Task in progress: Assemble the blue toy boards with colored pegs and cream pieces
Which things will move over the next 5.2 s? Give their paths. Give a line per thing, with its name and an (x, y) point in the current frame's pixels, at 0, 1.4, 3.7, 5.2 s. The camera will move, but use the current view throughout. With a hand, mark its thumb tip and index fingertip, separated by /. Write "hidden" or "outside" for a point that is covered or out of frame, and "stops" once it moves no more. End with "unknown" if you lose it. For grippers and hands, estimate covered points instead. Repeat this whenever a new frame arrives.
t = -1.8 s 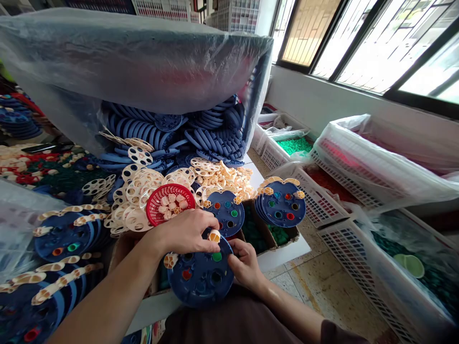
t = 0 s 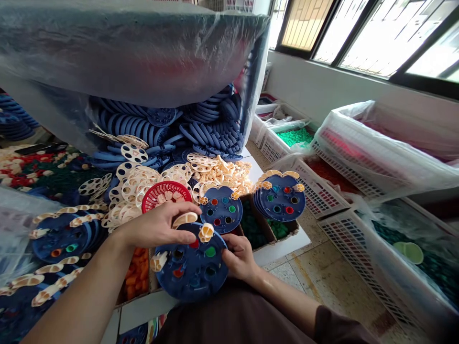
blue toy board with colored pegs: (191, 263) (222, 210) hidden hidden
small cream plastic piece: (207, 232) (237, 195) hidden hidden
left hand: (194, 240)/(202, 215) (210, 201)/(207, 194) (125, 319)/(127, 319) outside
right hand: (221, 252)/(212, 249) (248, 248)/(243, 253) unknown

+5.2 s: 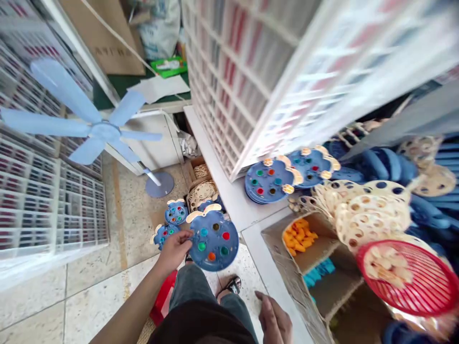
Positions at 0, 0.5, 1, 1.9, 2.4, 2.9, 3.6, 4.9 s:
blue toy board with colored pegs: (212, 240) outside outside outside outside outside outside outside
small cream plastic piece: hidden hidden hidden hidden (422, 293) outside outside outside
left hand: (193, 242)/(195, 240) outside outside (396, 283)/(398, 281) (426, 300)/(428, 293) outside outside outside
right hand: (264, 296)/(254, 296) outside outside outside outside outside outside outside

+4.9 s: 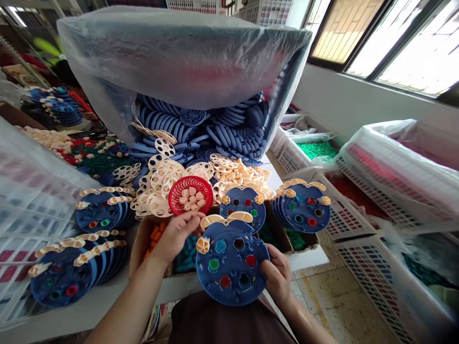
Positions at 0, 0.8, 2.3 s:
small cream plastic piece: (203, 246) (215, 236) hidden
left hand: (200, 218)/(206, 218) (194, 192)/(196, 191) (253, 257)/(251, 239)
right hand: (260, 262)/(253, 252) (270, 266)/(263, 256) (251, 266)/(242, 253)

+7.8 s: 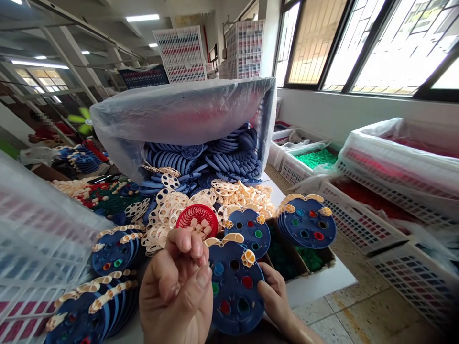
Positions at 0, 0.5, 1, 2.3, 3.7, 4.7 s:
blue toy board with colored pegs: (233, 287) (231, 286) (237, 286) (250, 236) stops
small cream plastic piece: hidden (205, 266) (210, 264) (232, 222) (231, 223) hidden
small cream plastic piece: (248, 258) (249, 259) (257, 261) (268, 226) (264, 221) (263, 220)
left hand: (209, 264)/(173, 296) (181, 257)/(158, 288) (192, 255)/(187, 255) (237, 224)/(233, 216) (237, 222)/(232, 215) (255, 248)/(241, 225)
right hand: (255, 281)/(247, 275) (257, 284)/(248, 273) (262, 285)/(253, 274) (279, 286)/(272, 290) (275, 283)/(266, 285) (272, 282)/(263, 284)

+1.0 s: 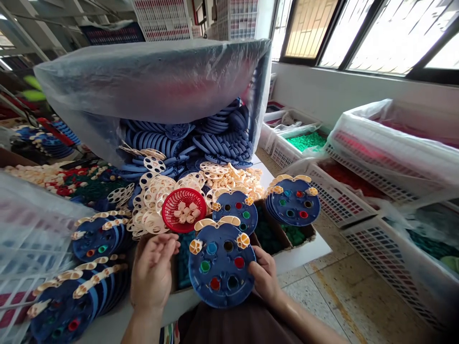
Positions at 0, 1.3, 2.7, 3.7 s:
blue toy board with colored pegs: (222, 265) (238, 217) stops
small cream plastic piece: (196, 247) (219, 204) (218, 205) hidden
small cream plastic piece: (243, 241) (255, 207) (252, 203) (251, 202)
left hand: (174, 240)/(170, 239) (225, 206)/(220, 198) (224, 204)/(219, 197) (242, 228)/(228, 207)
right hand: (247, 263)/(239, 253) (263, 262)/(256, 265) (260, 259)/(251, 261) (257, 258)/(249, 260)

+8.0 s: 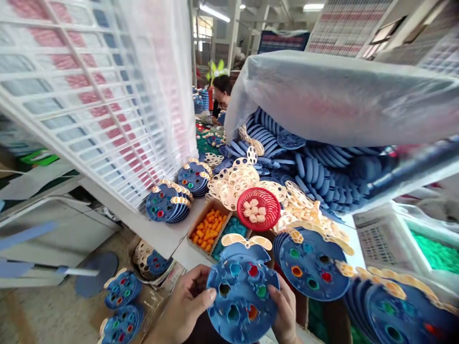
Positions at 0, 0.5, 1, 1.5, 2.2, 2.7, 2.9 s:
blue toy board with colored pegs: (242, 293) (255, 269) (261, 283) (271, 283) (255, 262) (262, 265) (265, 266)
small cream plastic piece: hidden hidden hidden (271, 204) (234, 209) (248, 232) (253, 237)
left hand: (216, 288)/(220, 282) (235, 238)/(241, 241) (265, 213)/(267, 212) (269, 210)/(270, 207) (243, 212)/(243, 210) (253, 240)/(254, 230) (257, 246)/(257, 233)
right hand: (269, 281)/(259, 278) (279, 295)/(276, 277) (286, 309)/(284, 299) (302, 311)/(297, 294) (278, 281)/(276, 269) (284, 291)/(280, 276) (284, 293)/(282, 278)

